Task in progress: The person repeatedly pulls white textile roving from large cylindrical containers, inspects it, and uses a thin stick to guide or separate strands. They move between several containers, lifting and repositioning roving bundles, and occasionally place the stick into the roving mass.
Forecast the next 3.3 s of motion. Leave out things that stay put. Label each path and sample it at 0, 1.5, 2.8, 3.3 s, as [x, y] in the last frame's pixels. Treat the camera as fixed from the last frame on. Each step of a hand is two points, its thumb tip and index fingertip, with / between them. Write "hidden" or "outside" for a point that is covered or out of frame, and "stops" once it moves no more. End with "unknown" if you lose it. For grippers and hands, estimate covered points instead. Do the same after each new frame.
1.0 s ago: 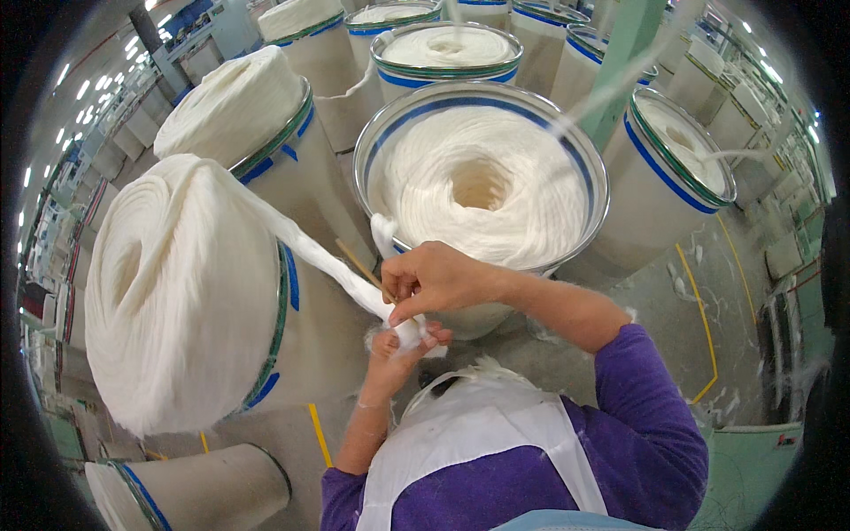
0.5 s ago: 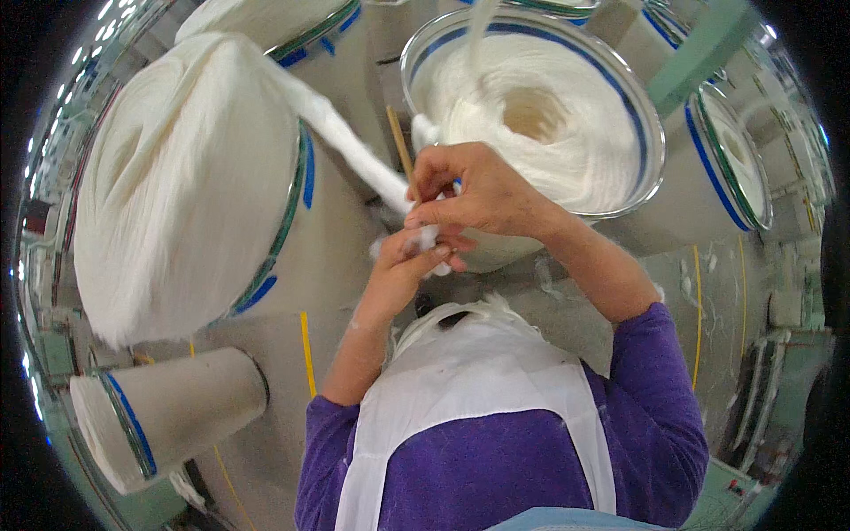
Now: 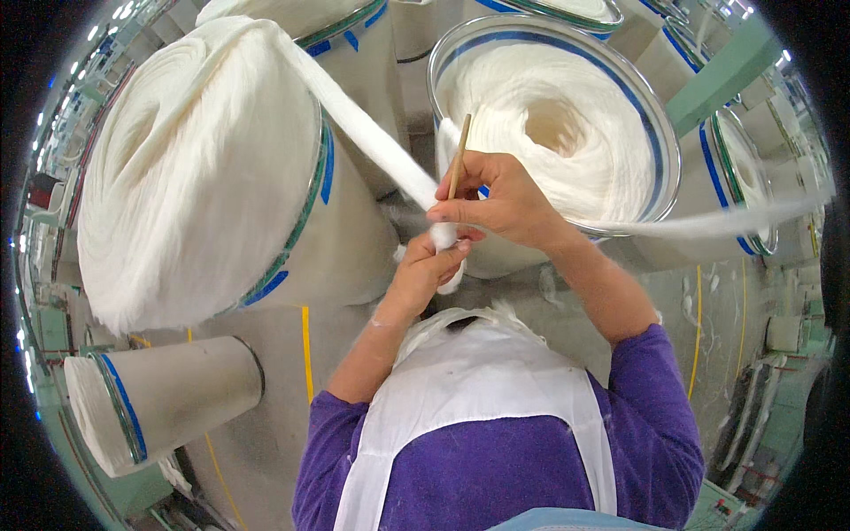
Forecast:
white roving strand: [379, 146] [429, 162] hidden hidden
left hand: [466, 243]/[479, 237] [391, 289]/[401, 285] [709, 289]/[705, 288] [712, 300]/[708, 298]
right hand: [437, 206]/[429, 193] [606, 305]/[582, 287] [641, 426]/[633, 430] [744, 370]/[738, 371]

